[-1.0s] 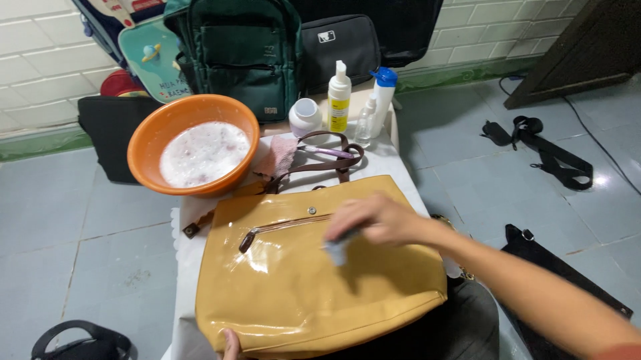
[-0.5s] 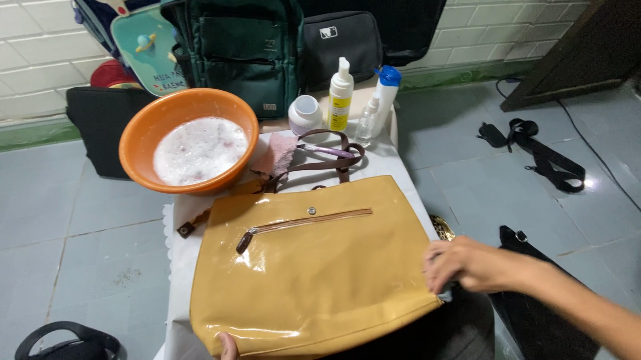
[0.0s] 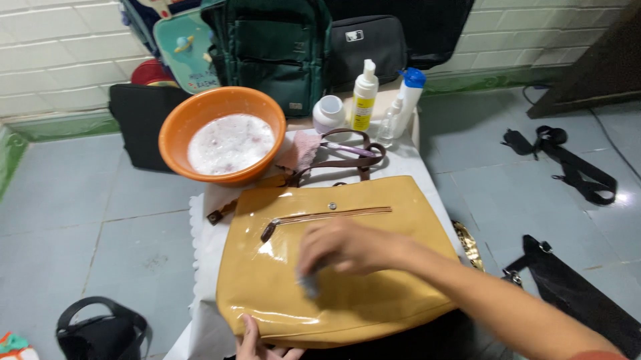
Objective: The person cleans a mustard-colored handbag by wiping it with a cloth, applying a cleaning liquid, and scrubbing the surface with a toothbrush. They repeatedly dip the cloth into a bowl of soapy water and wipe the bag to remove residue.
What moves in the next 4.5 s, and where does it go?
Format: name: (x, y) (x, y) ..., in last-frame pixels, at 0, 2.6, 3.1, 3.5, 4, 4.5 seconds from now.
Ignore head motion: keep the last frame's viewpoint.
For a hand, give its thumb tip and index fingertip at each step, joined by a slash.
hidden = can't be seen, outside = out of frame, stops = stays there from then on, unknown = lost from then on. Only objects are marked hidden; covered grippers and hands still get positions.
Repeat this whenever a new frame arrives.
gray and pink cloth: (309, 283) (335, 211) (414, 192) (418, 202) (374, 229) (390, 211)
right hand: (341, 264)/(304, 277) (367, 218)/(344, 221) (430, 196)/(412, 183) (429, 216)/(417, 194) (378, 239)/(378, 228) (415, 217)/(409, 199)

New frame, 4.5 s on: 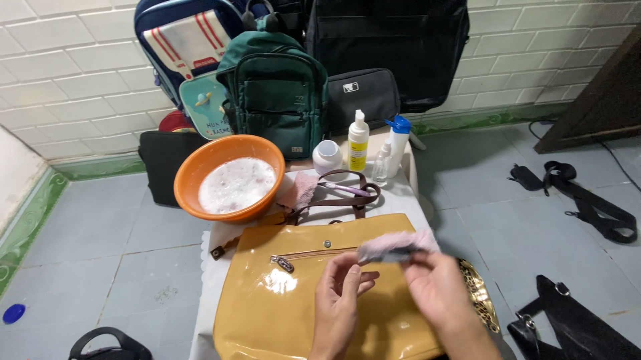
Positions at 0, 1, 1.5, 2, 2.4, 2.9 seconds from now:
gray and pink cloth: (395, 247) (423, 199) stops
soapy pale pink cloth: hidden (282, 191) (264, 178) (268, 194) (272, 191) (262, 169)
left hand: (353, 266)/(358, 259) (277, 200)/(277, 187) (248, 169)/(258, 165) (250, 195)/(259, 190) (269, 203)/(267, 195) (264, 156)/(267, 144)
right hand: (420, 253)/(414, 236) (284, 191)/(280, 186) (277, 176)/(270, 171) (281, 199)/(275, 191) (281, 205)/(280, 199) (260, 173)/(262, 172)

